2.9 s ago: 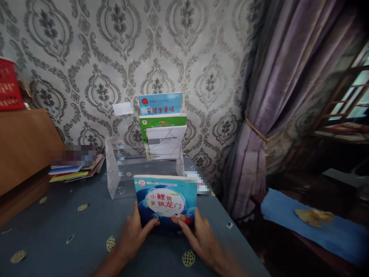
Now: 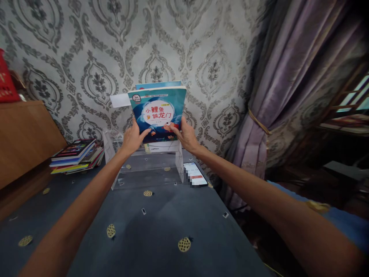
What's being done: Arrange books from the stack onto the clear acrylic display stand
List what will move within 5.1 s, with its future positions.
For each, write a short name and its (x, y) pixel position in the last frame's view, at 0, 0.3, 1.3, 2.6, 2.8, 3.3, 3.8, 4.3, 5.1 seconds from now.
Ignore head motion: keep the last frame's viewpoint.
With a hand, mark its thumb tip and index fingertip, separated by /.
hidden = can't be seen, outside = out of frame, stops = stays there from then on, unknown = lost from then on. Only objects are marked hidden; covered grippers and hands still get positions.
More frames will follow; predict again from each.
blue carp picture book: (158, 119) (157, 121) (162, 124) (161, 131) (162, 131) stops
left hand: (150, 129)/(138, 116) (150, 131)/(140, 118) (148, 128)/(141, 122) (144, 132)/(142, 135) (145, 132)/(143, 135) (144, 132)/(143, 135) (143, 136)/(143, 137) (143, 147)/(143, 141) (131, 149)/(134, 142)
right hand: (171, 127)/(175, 123) (171, 128)/(174, 124) (177, 131)/(178, 131) (177, 136)/(176, 126) (177, 136)/(176, 126) (181, 138)/(177, 127) (184, 144)/(179, 135) (177, 156)/(173, 150) (149, 188)/(145, 192)

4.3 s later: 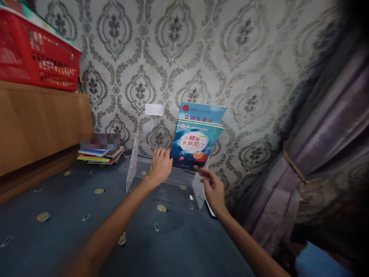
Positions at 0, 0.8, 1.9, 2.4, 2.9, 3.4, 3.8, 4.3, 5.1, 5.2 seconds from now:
black book with pink edge: (100, 142) (100, 142) (100, 142) (100, 142) (102, 140) (101, 143) (100, 143) (101, 145) (101, 148) (100, 150)
left hand: (170, 158)/(170, 153) (158, 157)/(162, 151) (129, 143)/(138, 142) (103, 148)/(99, 142) (108, 149)/(102, 143) (105, 150)/(101, 150) (104, 151)/(101, 151) (108, 154)/(106, 150) (100, 158)/(106, 151) (101, 160)/(106, 152)
right hand: (203, 178)/(198, 171) (165, 203)/(160, 206) stops

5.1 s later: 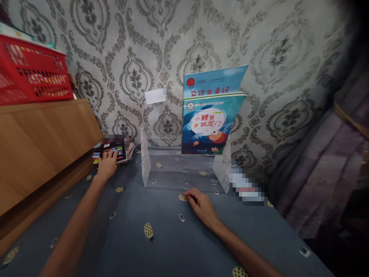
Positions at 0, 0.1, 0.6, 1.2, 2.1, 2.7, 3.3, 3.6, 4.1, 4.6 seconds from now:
black book with pink edge: (111, 151) (111, 152) (115, 161) (115, 169) (123, 187) (121, 193) (122, 194) (125, 201) (134, 211) (147, 218)
left hand: (113, 160)/(117, 152) (114, 162)/(117, 153) (117, 169)/(117, 158) (117, 182)/(118, 167) (123, 193)/(124, 186) (125, 188)/(122, 185) (121, 181)/(116, 179) (118, 181)/(114, 179) (122, 186)/(119, 189) (132, 194)/(129, 195)

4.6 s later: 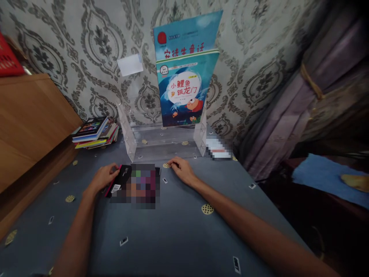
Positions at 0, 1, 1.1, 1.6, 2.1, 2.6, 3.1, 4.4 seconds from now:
black book with pink edge: (133, 184) (167, 185) (175, 186) (197, 191) (195, 191) (197, 194) (200, 192) (188, 202)
left hand: (120, 170)/(119, 171) (145, 174)/(149, 167) (150, 174)/(155, 167) (170, 177)/(173, 169) (170, 179)/(172, 170) (170, 180)/(172, 172) (200, 218)/(198, 193) (170, 165)/(167, 168)
right hand: (172, 164)/(166, 166) (187, 170)/(181, 168) (189, 168)/(183, 167) (180, 178)/(175, 174) (192, 176)/(187, 173) stops

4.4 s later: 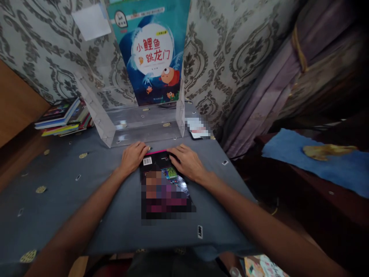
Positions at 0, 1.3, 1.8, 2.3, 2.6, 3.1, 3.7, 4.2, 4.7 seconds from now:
black book with pink edge: (164, 181) (164, 180) (165, 179) (165, 179) (167, 176) (167, 176) (165, 175) (164, 176) (161, 174)
left hand: (148, 147)/(146, 151) (157, 162)/(154, 154) (157, 161)/(156, 151) (157, 162)/(156, 153) (158, 158)/(155, 151) (160, 159)/(164, 156) (159, 158)/(164, 154) (160, 158)/(163, 154) (159, 162)/(165, 158)
right hand: (171, 155)/(166, 153) (164, 166)/(163, 152) (165, 166)/(163, 143) (165, 165)/(165, 145) (166, 161)/(167, 143) (167, 162)/(162, 152) (173, 155)/(170, 149) (175, 152)/(171, 149) (174, 154)/(170, 152)

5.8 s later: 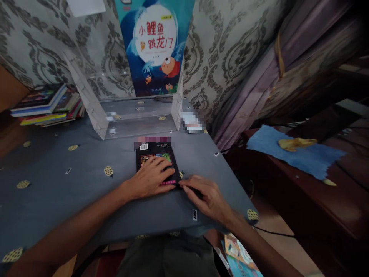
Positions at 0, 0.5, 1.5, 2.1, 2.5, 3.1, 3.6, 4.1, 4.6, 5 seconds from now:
black book with pink edge: (157, 165) (157, 165) (142, 171) (143, 171) (143, 171) (144, 171) (144, 171) (144, 171) (143, 163) (144, 160)
left hand: (174, 185)/(174, 173) (174, 185)/(174, 174) (145, 150)/(147, 149) (169, 159)/(165, 155) (169, 156)/(165, 157) (169, 156)/(166, 158) (170, 158)/(165, 158) (160, 194)/(164, 165) (160, 190)/(163, 166) (165, 179)/(162, 167)
right hand: (185, 187)/(177, 186) (178, 167)/(173, 172) (170, 140)/(166, 135) (178, 139)/(173, 136) (178, 139)/(173, 135) (179, 138)/(173, 134) (175, 142)/(168, 138) (171, 150)/(169, 151) (158, 144)/(154, 143) (154, 143)/(149, 138)

